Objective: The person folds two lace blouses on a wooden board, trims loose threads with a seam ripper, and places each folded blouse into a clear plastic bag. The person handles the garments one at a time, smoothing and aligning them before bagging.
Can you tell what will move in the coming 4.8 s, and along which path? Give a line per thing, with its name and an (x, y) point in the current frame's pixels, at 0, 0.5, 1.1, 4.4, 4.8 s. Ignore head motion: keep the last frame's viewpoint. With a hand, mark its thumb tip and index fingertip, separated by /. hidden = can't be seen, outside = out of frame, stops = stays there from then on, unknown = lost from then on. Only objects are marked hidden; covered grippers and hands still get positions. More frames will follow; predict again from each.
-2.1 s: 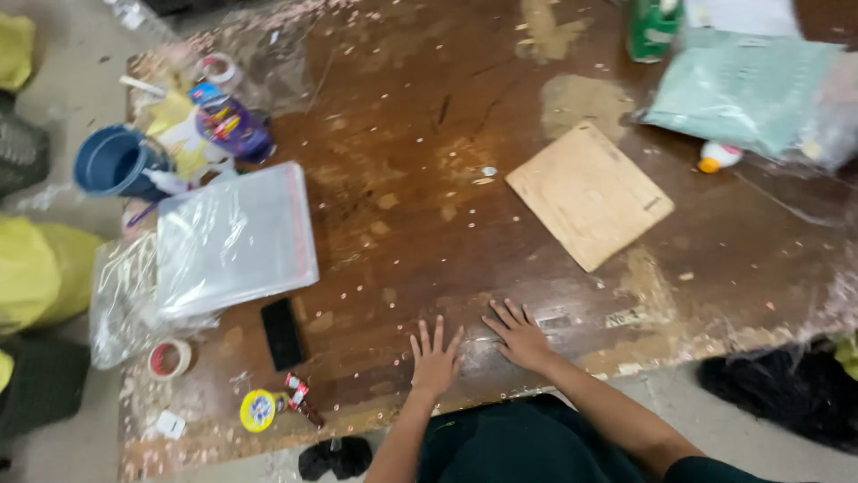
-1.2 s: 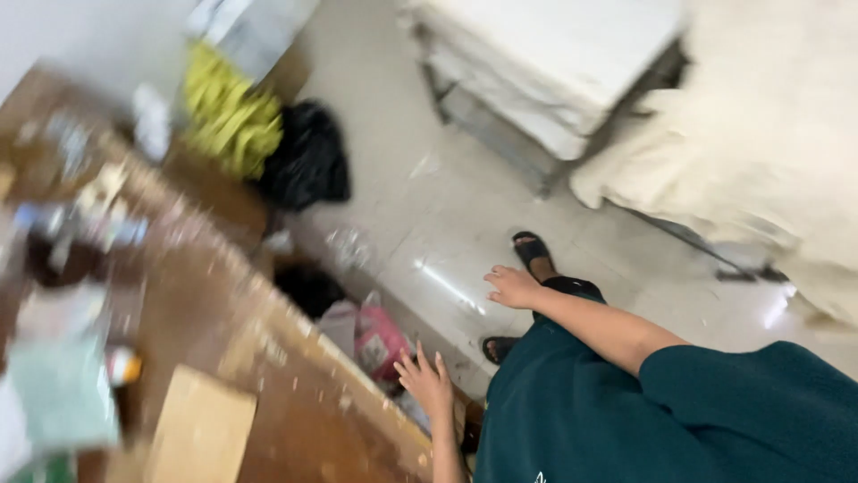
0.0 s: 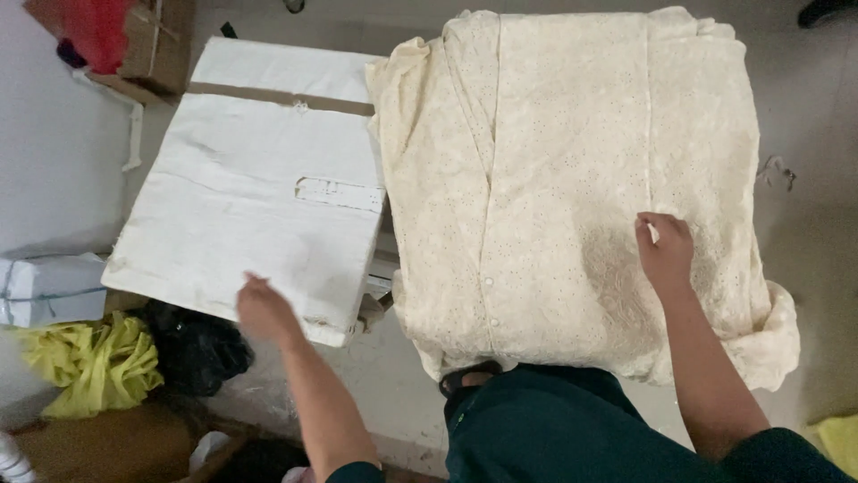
cream lace blouse: (536, 195) (535, 196) (531, 193) outside outside
left hand: (248, 275)/(263, 289) (403, 238)/(404, 245) (419, 234)/(412, 235) outside outside
right hand: (642, 222)/(640, 216) (632, 202)/(652, 202) (618, 186)/(624, 191) (48, 422)/(42, 415) (257, 428)/(250, 422)

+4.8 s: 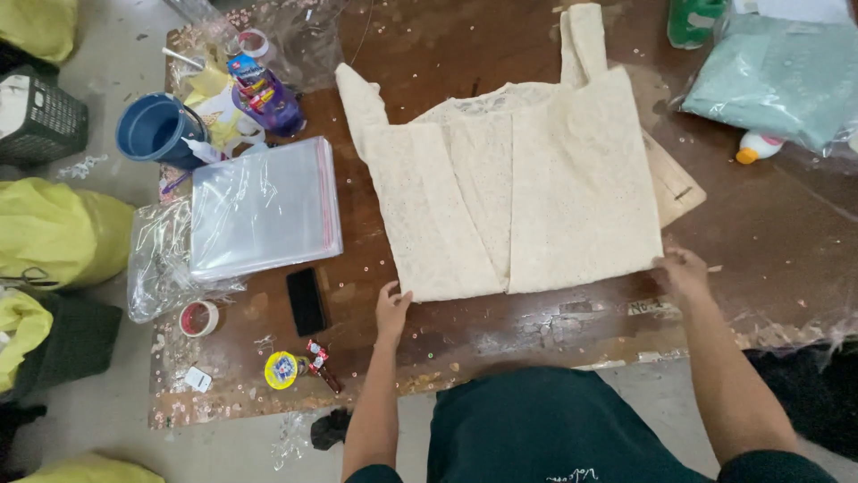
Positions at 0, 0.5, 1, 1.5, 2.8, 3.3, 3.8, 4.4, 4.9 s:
cream lace blouse: (509, 195) (508, 196) (511, 215) (511, 234) (512, 184) (518, 220) (518, 220) (519, 213) (516, 223)
wooden folding board: (674, 185) (674, 185) (674, 185) (674, 185) (674, 185) (674, 185) (674, 185) (638, 86) (638, 110)
left hand: (409, 292)/(398, 283) (399, 283)/(403, 288) (407, 314)/(407, 320) (404, 349)/(397, 359) (391, 262)/(386, 257) (406, 319)/(403, 318) (483, 299)/(469, 277) (526, 316)/(529, 289) (526, 321)/(529, 295)
right hand: (654, 262)/(661, 252) (670, 241)/(667, 250) (658, 277)/(657, 283) (667, 315)/(667, 323) (655, 226)/(658, 229) (666, 278)/(669, 286) (572, 313)/(569, 285) (671, 146)/(683, 147) (668, 163)/(673, 168)

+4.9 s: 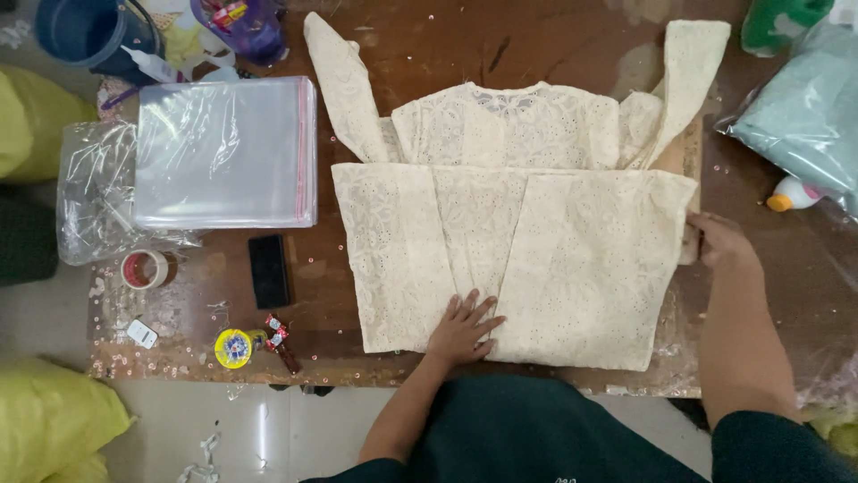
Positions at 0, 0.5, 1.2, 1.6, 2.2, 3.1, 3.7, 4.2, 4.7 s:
cream lace blouse: (507, 235) (493, 236) (492, 238) (492, 238) (483, 244) (498, 223) (523, 235) (545, 245) (557, 243)
wooden folding board: (681, 168) (591, 170) (490, 173) (491, 123) (505, 95) stops
left hand: (494, 343)/(503, 316) (479, 327)/(485, 307) (437, 201)/(423, 176) (428, 182)/(421, 160) (361, 304)/(357, 285) (385, 268)/(369, 249) (453, 298)/(457, 260) (469, 324)/(475, 295) (459, 350)/(468, 333)

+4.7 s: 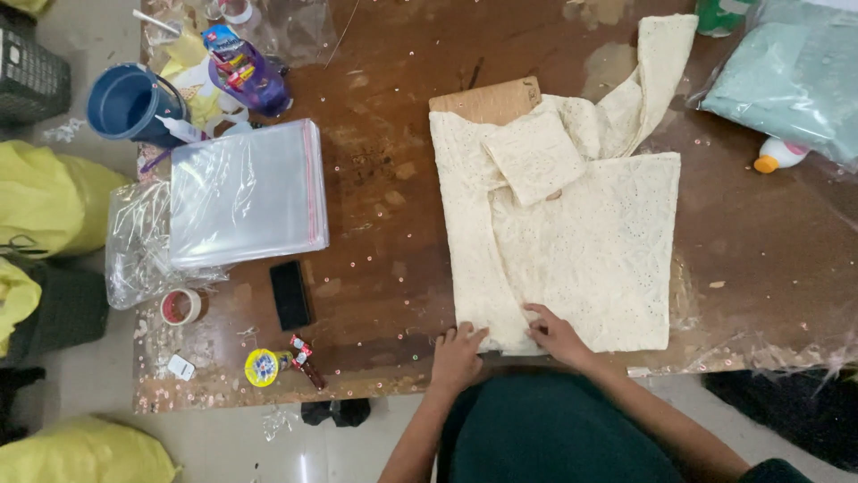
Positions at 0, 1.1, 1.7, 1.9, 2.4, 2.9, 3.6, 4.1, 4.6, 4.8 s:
cream lace blouse: (556, 235) (554, 224) (551, 235) (547, 240) (546, 244) (535, 254) (553, 249) (523, 232) (518, 237) (523, 230)
left hand: (478, 352)/(485, 333) (499, 301)/(495, 286) (498, 312)/(493, 294) (498, 314)/(492, 296) (493, 325)/(490, 303) (459, 304)/(461, 288) (527, 303)/(532, 295) (479, 308)/(486, 301) (499, 316)/(505, 305) (572, 313)/(578, 291)
right hand: (527, 327)/(525, 304) (619, 133)/(619, 132) (557, 185)/(554, 182) (587, 173)/(596, 151) (664, 211)/(636, 222) (536, 324)/(518, 303) (651, 238)/(681, 232) (475, 268)/(476, 231) (554, 274)/(552, 257) (634, 251)/(636, 248)

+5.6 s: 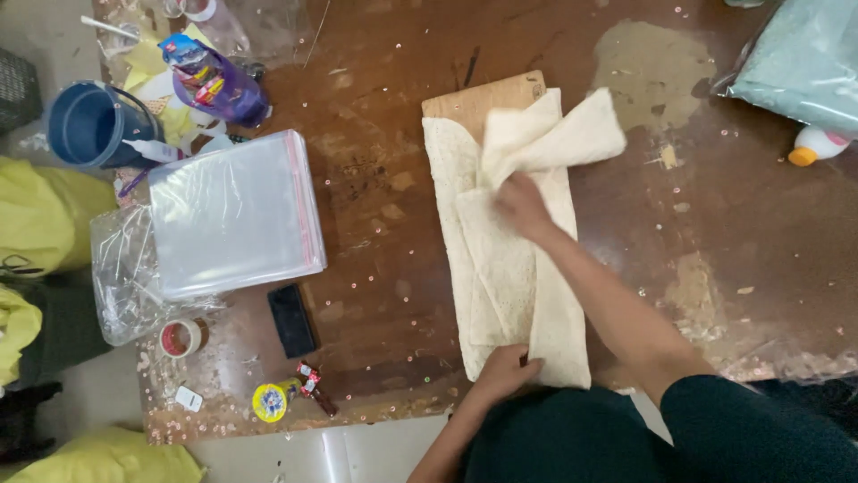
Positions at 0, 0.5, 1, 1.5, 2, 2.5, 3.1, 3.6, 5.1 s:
cream lace blouse: (512, 248) (498, 254) (501, 259) (494, 251) (484, 259) (475, 247) (477, 251) (480, 262) (478, 248)
left hand: (544, 361)/(539, 371) (522, 387)/(520, 379) (501, 273)/(491, 251) (395, 264)/(395, 257) (370, 299)/(369, 294) (526, 220)/(527, 205) (516, 226)/(513, 201) (517, 229)/(516, 204) (323, 403)/(307, 390)
right hand: (501, 203)/(502, 182) (517, 311)/(516, 288) (510, 364)/(512, 338) (513, 363)/(514, 337) (480, 234)/(488, 205) (453, 246)/(456, 215) (458, 275)/(460, 253) (578, 204)/(586, 200) (505, 316)/(516, 291)

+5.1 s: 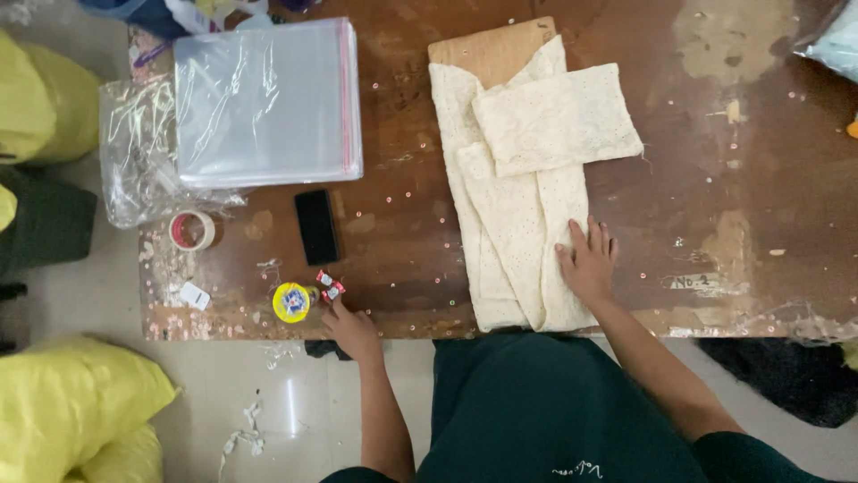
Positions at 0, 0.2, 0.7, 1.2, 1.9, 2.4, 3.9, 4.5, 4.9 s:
cream lace blouse: (520, 188) (520, 188) (520, 188) (514, 193) (525, 177) (529, 173) (528, 179) (521, 118) (518, 109)
dark red thread snips: (341, 309) (367, 306) (610, 237) (660, 193) (652, 146) (650, 146) (787, 218) stops
left hand: (352, 314)/(338, 298) (374, 313)/(366, 298) (584, 237)/(592, 227) (648, 147)/(641, 146) (657, 126)/(656, 128) (657, 128)/(653, 129) (429, 285)/(435, 261) (464, 120)/(461, 133) (458, 93)/(432, 99)
right hand: (560, 244)/(572, 222) (563, 246)/(576, 222) (604, 230)/(586, 233) (675, 184)/(660, 189) (655, 146)/(665, 148) (658, 146)/(665, 150) (606, 242)/(606, 215) (581, 117)/(577, 129) (556, 83)/(575, 90)

